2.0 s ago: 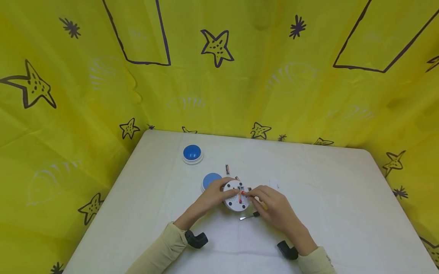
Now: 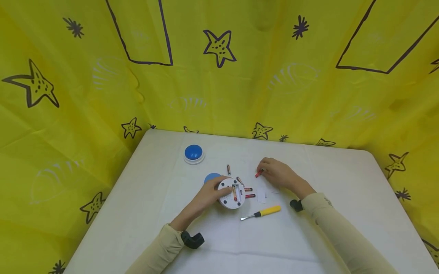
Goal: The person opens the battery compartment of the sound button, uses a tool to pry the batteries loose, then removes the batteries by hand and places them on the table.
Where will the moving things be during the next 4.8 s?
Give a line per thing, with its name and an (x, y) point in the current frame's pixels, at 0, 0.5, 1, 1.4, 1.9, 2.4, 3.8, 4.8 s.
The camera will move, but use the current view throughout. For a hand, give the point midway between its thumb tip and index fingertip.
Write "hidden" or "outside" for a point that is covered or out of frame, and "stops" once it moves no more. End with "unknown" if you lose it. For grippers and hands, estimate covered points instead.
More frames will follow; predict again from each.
yellow-handled screwdriver: (262, 212) (262, 212) (262, 212) (262, 212) (264, 214) (264, 213) (265, 190) (263, 191)
right hand: (263, 174) (263, 175) (264, 184) (266, 200) (267, 215) (267, 215) (266, 191) (268, 189)

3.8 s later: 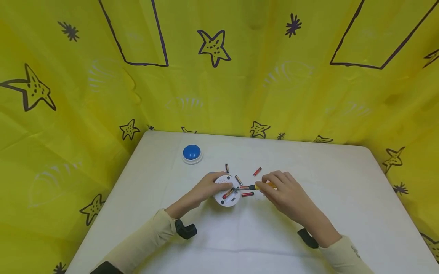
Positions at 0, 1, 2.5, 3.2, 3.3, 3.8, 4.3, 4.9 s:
white sound button with green top: (227, 190) (226, 194) (222, 194) (217, 190) (217, 191) (218, 192) (218, 193) (222, 198)
red and black battery: (228, 193) (227, 197) (224, 196) (219, 192) (219, 192) (220, 192) (221, 192) (225, 197)
yellow-handled screwdriver: (257, 186) (257, 187) (262, 195) (263, 209) (263, 210) stops
left hand: (235, 183) (238, 186) (233, 186) (225, 181) (224, 181) (223, 182) (222, 182) (223, 188)
right hand: (263, 188) (265, 187) (267, 198) (269, 211) (269, 212) (268, 215) stops

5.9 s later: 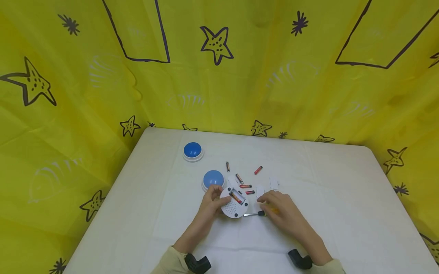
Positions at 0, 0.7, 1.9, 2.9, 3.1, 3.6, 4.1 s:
white sound button with green top: (234, 202) (241, 204) (230, 202) (189, 179) (186, 177) (186, 177) (189, 180)
red and black battery: (236, 199) (243, 198) (254, 184) (260, 179) stops
left hand: (231, 195) (239, 197) (228, 194) (194, 180) (193, 180) (196, 180) (197, 187)
right hand: (263, 205) (246, 201) (258, 182) (266, 178) (266, 178) (267, 177) (278, 181)

